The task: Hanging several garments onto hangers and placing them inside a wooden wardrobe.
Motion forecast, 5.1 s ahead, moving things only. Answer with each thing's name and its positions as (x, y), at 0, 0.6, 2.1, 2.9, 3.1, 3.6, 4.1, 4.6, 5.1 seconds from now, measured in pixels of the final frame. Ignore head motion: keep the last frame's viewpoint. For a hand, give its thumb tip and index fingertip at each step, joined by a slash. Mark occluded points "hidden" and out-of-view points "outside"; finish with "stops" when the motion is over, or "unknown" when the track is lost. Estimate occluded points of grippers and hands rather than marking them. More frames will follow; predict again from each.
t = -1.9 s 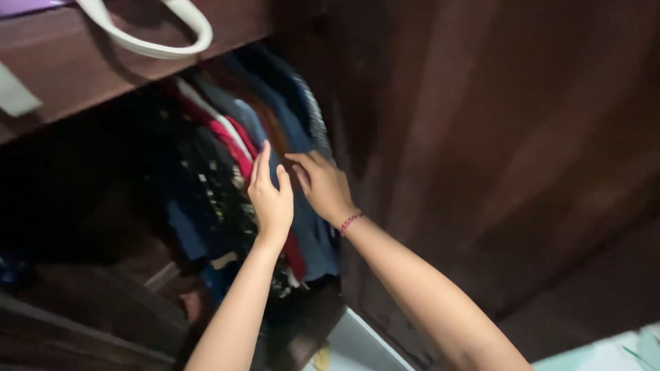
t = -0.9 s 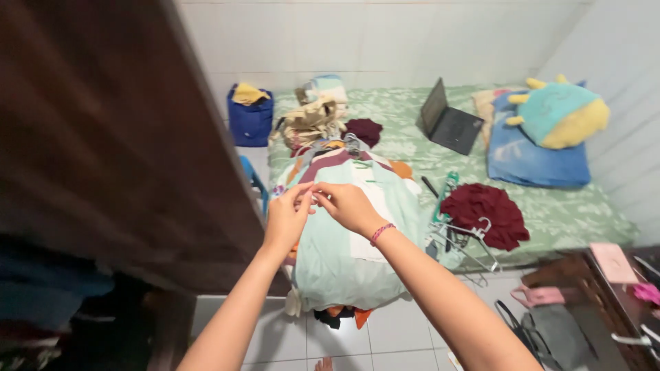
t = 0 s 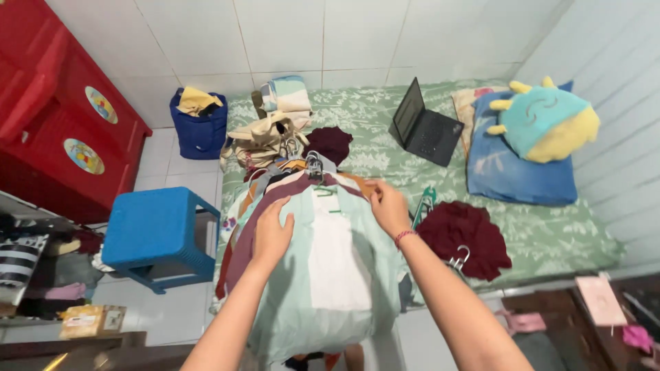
mint shirt and white blouse on green hanger: (328, 266) (328, 266) (347, 223) (348, 158) (347, 174) (330, 234) (325, 230) (332, 238) (264, 296)
left hand: (291, 212)/(288, 195) (315, 202)/(312, 192) (323, 163)/(316, 164) (315, 101)/(304, 106) (332, 121)/(318, 114) (266, 176)/(251, 175) (257, 199)/(240, 199) (273, 249)/(260, 240) outside
right hand: (373, 192)/(368, 182) (371, 193)/(366, 185) (386, 157)/(384, 151) (455, 70)/(452, 68) (445, 88)/(434, 78) (439, 181)/(460, 139) (457, 151)/(448, 137) (408, 180)/(411, 168) (310, 312)/(268, 300)

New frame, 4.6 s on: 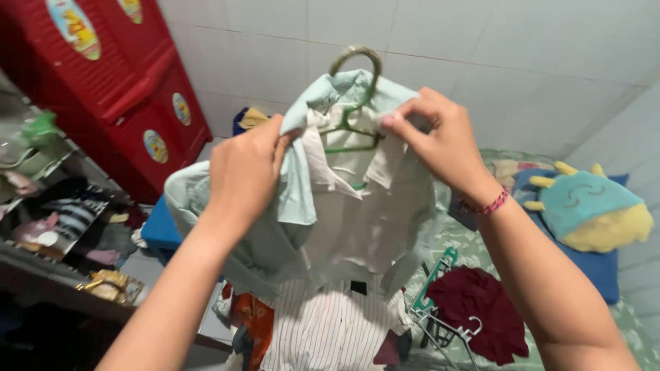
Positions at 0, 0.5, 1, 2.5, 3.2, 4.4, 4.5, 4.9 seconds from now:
mint shirt and white blouse on green hanger: (335, 196) (234, 240) (114, 294) outside outside outside outside outside
left hand: (291, 132)/(285, 129) (163, 178)/(162, 176) outside outside outside outside outside outside
right hand: (389, 124)/(395, 122) (301, 176)/(278, 156) (179, 175)/(151, 161) outside outside outside outside outside

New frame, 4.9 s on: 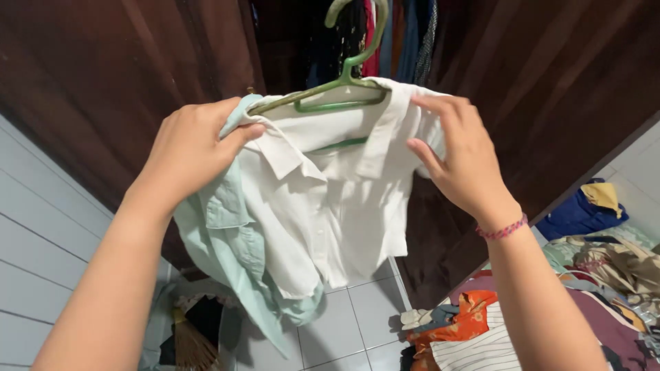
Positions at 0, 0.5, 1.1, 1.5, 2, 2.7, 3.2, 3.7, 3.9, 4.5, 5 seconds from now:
mint shirt and white blouse on green hanger: (304, 196) (330, 201) (330, 207) (275, 217) (286, 233) (294, 210) (279, 188) (246, 174) (243, 166) (248, 157) (329, 160)
left hand: (260, 127)/(247, 125) (221, 118)/(233, 126) (221, 127)/(213, 47) (246, 158)/(246, 130) (227, 137)/(236, 113) (203, 100)/(208, 82) (176, 107)/(181, 88) (143, 95)/(133, 85) (127, 79)/(109, 66) (173, 80)/(154, 65) (246, 116)/(220, 97)
right hand: (405, 146)/(412, 112) (447, 126)/(443, 110) (421, 130)/(419, 109) (368, 148)/(362, 131) (331, 161)/(315, 138) (337, 165)/(325, 155) (340, 157)/(332, 158) (356, 46)/(355, 47) (348, 47)/(374, 42) (322, 91)/(313, 59) (381, 77)/(382, 68)

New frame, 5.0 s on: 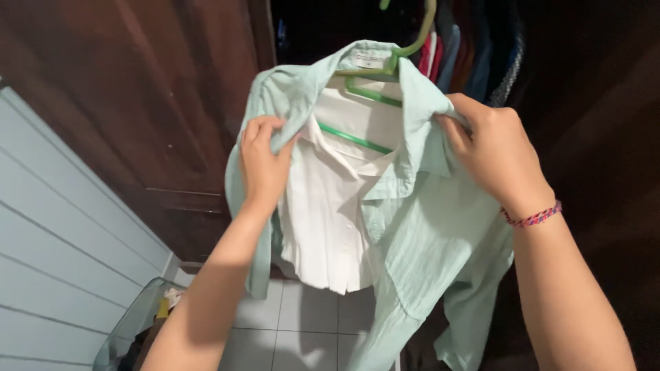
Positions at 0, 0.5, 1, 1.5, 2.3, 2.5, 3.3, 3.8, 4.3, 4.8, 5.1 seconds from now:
mint shirt and white blouse on green hanger: (366, 201) (384, 193) (354, 149) (351, 95) (354, 98) (358, 101) (363, 106) (363, 106) hidden hidden hidden
left hand: (295, 136)/(273, 116) (340, 167)/(332, 144) (347, 171)/(345, 150) (320, 187)/(318, 171) (318, 195)/(317, 181) (315, 201)/(315, 186) (343, 201)/(348, 187) (416, 263)/(423, 252) outside outside outside
right hand: (438, 119)/(441, 110) (451, 130)/(456, 125) (391, 104)/(400, 104) (377, 27)/(388, 11) (393, 43)/(402, 29) (398, 44)/(404, 48) (356, 196)/(355, 186) (445, 279)/(446, 269) outside outside outside

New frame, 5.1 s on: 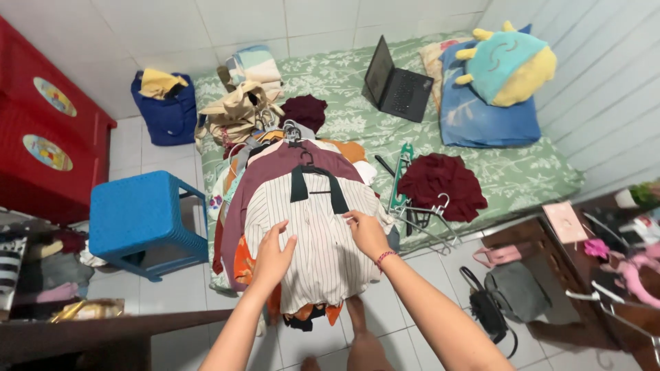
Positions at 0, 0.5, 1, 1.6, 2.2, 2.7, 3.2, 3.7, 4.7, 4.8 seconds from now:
striped dark-collared shirt on black hanger: (315, 235) (315, 235) (315, 235) (311, 223) (310, 226) (308, 209) (310, 149) (289, 50) (279, 16) (279, 13)
left hand: (295, 237)/(286, 221) (309, 192)/(302, 186) (305, 175)/(302, 170) (310, 175)/(307, 170) (311, 172)/(308, 166) (310, 147)/(307, 143) (313, 75)/(310, 76) outside (301, 53)/(261, 40) (314, 61)/(281, 45)
right hand: (351, 220)/(345, 217) (362, 176)/(355, 173) (350, 182)/(343, 174) (336, 184)/(333, 172) (337, 201)/(337, 187) (333, 172)/(332, 164) (352, 112)/(354, 105) (347, 6)/outside outside outside

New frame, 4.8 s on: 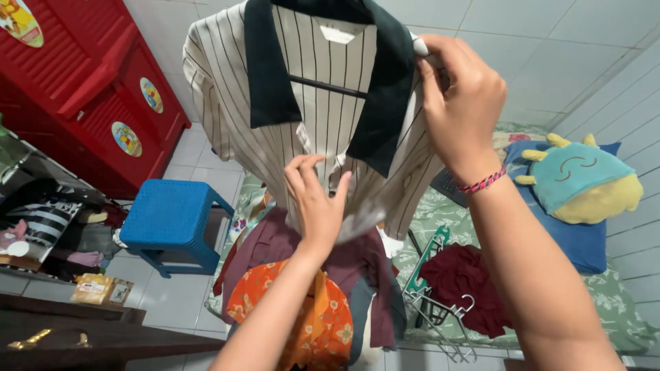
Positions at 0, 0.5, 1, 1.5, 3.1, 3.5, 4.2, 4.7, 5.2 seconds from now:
striped dark-collared shirt on black hanger: (320, 118) (349, 131) (338, 146) (308, 183) (216, 286) (229, 214) (221, 209) (215, 205) (250, 183)
orange floral shirt on black hanger: (304, 314) (304, 314) (304, 314) (304, 314) (304, 314) (304, 314) (296, 271) (275, 182) (264, 101)
left hand: (345, 171)/(312, 150) (342, 149)/(339, 139) (356, 191)/(351, 169) (303, 199)/(298, 195) (220, 205)/(237, 206) (169, 197)/(183, 209) unknown
right hand: (426, 60)/(423, 48) (455, 60)/(456, 28) (429, 83)/(430, 58) (382, 138)/(382, 118) (277, 292)/(279, 270) (326, 306)/(331, 289) (326, 294)/(330, 288) (337, 214)/(337, 210) (343, 106)/(350, 99)

